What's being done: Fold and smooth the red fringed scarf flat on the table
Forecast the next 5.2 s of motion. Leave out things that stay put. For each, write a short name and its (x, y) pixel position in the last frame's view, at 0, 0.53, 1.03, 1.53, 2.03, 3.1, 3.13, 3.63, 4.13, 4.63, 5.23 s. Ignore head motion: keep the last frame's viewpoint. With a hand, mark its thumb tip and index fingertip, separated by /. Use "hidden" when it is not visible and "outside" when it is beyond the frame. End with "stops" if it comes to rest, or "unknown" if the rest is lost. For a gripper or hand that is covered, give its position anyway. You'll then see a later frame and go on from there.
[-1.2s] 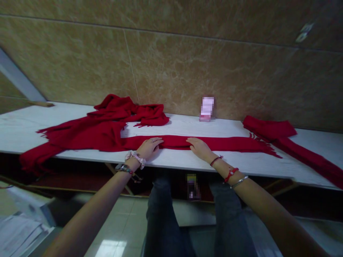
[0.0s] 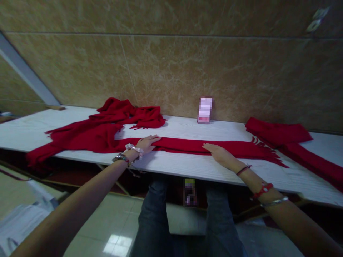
red fringed scarf: (137, 142) (150, 144) (157, 145) (155, 145) (154, 145) (153, 144) (153, 144) (150, 145) stops
left hand: (154, 145)/(160, 137) (144, 150)/(153, 142) (153, 145)/(163, 136) (143, 150)/(157, 145) (143, 151)/(156, 148) (177, 149)/(181, 145) (177, 149)/(181, 145) (175, 149)/(173, 142) (171, 150)/(160, 142) (176, 152)/(178, 144) (179, 146)/(182, 139)
right hand: (212, 151)/(201, 146) (213, 154)/(202, 149) (214, 152)/(204, 148) (215, 154)/(204, 152) (214, 155)/(204, 153) (205, 153)/(196, 149) (205, 153)/(196, 149) (203, 156)/(195, 152) stops

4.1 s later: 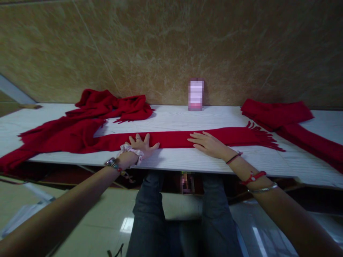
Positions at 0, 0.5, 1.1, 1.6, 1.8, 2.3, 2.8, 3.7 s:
left hand: (159, 144)/(148, 135) (165, 145)/(167, 136) (167, 138)/(170, 130) (173, 142)/(177, 133) unknown
right hand: (194, 146)/(187, 141) (195, 145)/(187, 141) (193, 147)/(185, 141) (190, 142)/(188, 133) (190, 140)/(190, 131) (212, 138)/(209, 130) (188, 141)/(185, 133) (200, 135)/(197, 126)

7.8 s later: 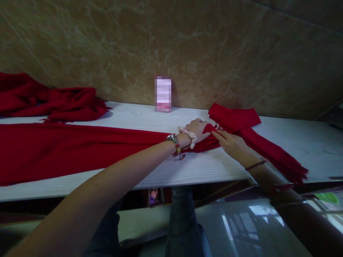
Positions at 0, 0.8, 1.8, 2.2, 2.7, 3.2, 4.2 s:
red fringed scarf: (110, 145) (102, 151) (104, 152) (102, 151) (102, 154) (101, 155) (105, 155)
left hand: (209, 137)/(208, 126) (184, 142)/(188, 137) (178, 142)/(187, 132) (177, 141)/(187, 133) (173, 148)/(188, 135) (173, 160)/(187, 148) (197, 152)/(199, 140)
right hand: (221, 140)/(212, 132) (223, 139)/(209, 133) (214, 141)/(206, 135) (217, 145)/(210, 138) (215, 148)/(203, 140) (213, 148)/(202, 141) (216, 152)/(204, 146)

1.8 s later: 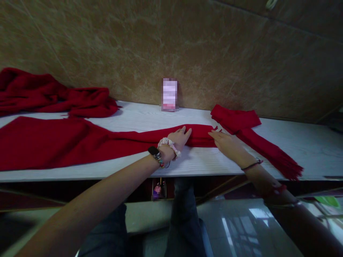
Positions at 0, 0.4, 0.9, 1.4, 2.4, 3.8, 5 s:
left hand: (182, 138)/(191, 130) (182, 137)/(191, 131) (178, 143)/(192, 132) (178, 154)/(191, 145) (200, 148)/(201, 138) (194, 151)/(194, 136) (185, 144)/(186, 143)
right hand: (216, 139)/(209, 133) (218, 142)/(212, 136) (216, 145)/(206, 137) (215, 144)/(204, 138) (218, 149)/(206, 143) (204, 146)/(199, 137) (193, 147)/(194, 138)

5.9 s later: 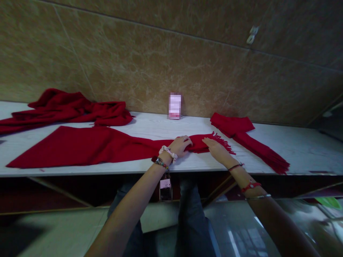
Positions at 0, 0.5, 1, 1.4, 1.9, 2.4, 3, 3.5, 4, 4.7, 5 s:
left hand: (188, 149)/(191, 146) (190, 152)/(194, 145) (197, 146)/(197, 138) (197, 147)/(197, 138) (196, 146)/(195, 138) (194, 146)/(194, 138) (192, 146)/(192, 138) (188, 146)/(188, 140) (186, 147)/(186, 142) stops
right hand: (211, 146)/(201, 140) (208, 147)/(203, 143) (203, 143)/(202, 136) (201, 139)/(199, 134) (202, 138)/(200, 133) (199, 137)/(198, 132) (199, 137)/(197, 134) (201, 139)/(199, 135) (200, 141)/(199, 134) (195, 140)/(193, 133) (201, 142)/(198, 136)

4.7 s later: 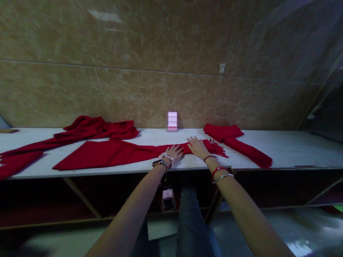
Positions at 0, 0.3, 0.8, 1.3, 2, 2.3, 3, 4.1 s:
left hand: (183, 153)/(183, 148) (183, 154)/(181, 149) (182, 152)/(184, 147) (182, 154)/(184, 150) (181, 154)/(183, 150) (181, 154)/(183, 150) (179, 154)/(185, 151) (175, 155)/(181, 153)
right hand: (189, 146)/(188, 140) (195, 147)/(193, 143) (190, 145)/(188, 141) (190, 145)/(187, 141) (194, 148)/(190, 145) (198, 145)/(196, 143) (196, 143)/(194, 143) (193, 144)/(189, 142)

